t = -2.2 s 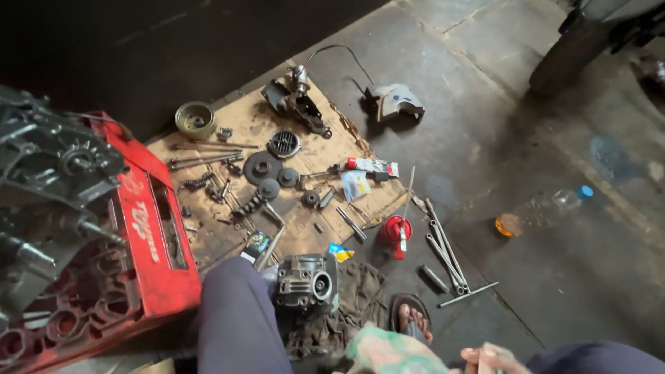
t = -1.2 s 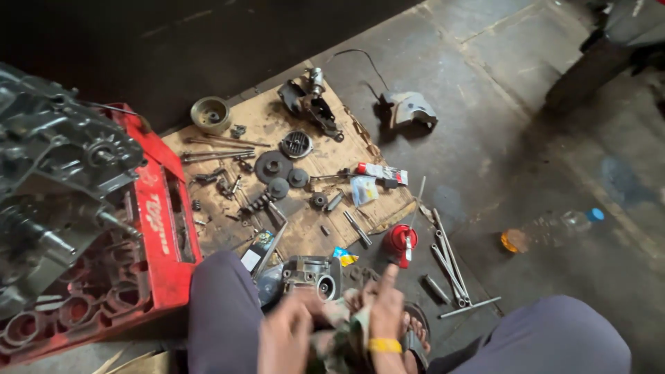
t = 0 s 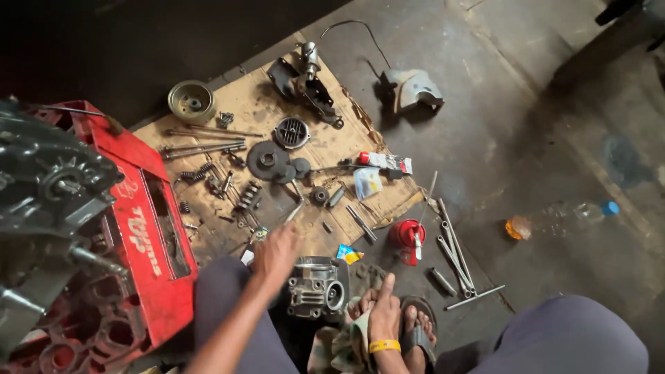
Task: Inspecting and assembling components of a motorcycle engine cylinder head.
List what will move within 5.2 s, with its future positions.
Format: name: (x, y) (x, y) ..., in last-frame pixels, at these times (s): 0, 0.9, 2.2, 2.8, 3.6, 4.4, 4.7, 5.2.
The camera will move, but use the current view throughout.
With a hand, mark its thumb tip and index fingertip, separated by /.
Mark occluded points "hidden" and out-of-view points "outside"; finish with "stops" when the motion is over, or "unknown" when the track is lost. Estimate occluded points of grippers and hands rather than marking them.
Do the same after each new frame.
green and pink camouflage cloth: (341, 343) (333, 310) (365, 286) (368, 281) (346, 333) (336, 317) (330, 314) (369, 284)
grey metal cylinder head: (316, 288) (311, 271) (312, 261) (312, 260) (313, 277) stops
L-shaped steel socket wrench: (293, 213) (283, 224) stops
left hand: (293, 238)/(289, 230) (310, 251)/(307, 258) (317, 254)/(313, 250) (325, 256)/(316, 250) (289, 250)/(287, 253) (297, 250)/(296, 258) (297, 254)/(296, 259) (302, 256)/(298, 257)
right hand: (392, 274)/(364, 307) (341, 259)/(338, 273) (327, 253)/(326, 264) (326, 254)/(323, 268) (364, 261)/(356, 288) (343, 254)/(346, 269) (335, 256)/(339, 276) (334, 266)/(340, 284)

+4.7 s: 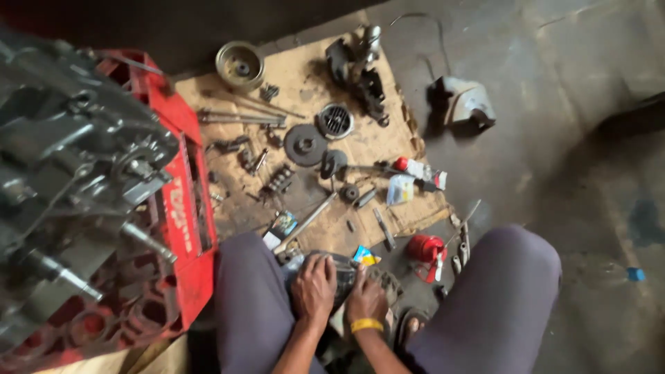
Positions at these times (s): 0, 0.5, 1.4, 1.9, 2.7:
green and pink camouflage cloth: (343, 324) (384, 300) (382, 299) (346, 340) (346, 349)
grey metal cylinder head: (335, 276) (328, 271) (331, 266) (337, 273) (334, 290)
right hand: (361, 269)/(357, 286) (353, 274)/(352, 291) (337, 277)/(337, 285) (335, 280)/(336, 288) (389, 291)/(372, 302)

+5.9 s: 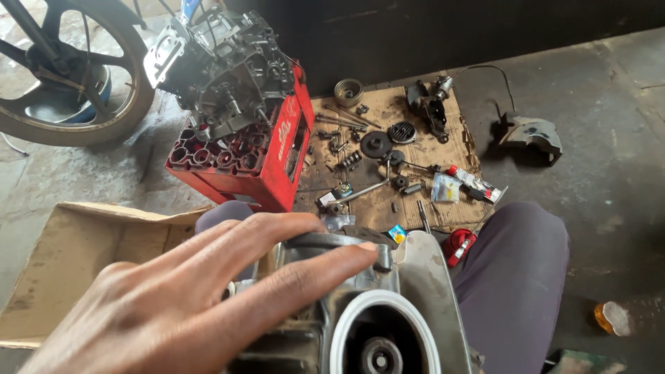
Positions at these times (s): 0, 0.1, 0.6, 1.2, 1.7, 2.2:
grey metal cylinder head: (348, 306) (356, 306) (340, 311) (336, 312) (340, 306) (342, 253)
T-handle socket wrench: (484, 278) (484, 278) (484, 278) (494, 305) (572, 350) (526, 290)
left hand: (298, 347)/(358, 243) (323, 340)/(380, 254) unknown

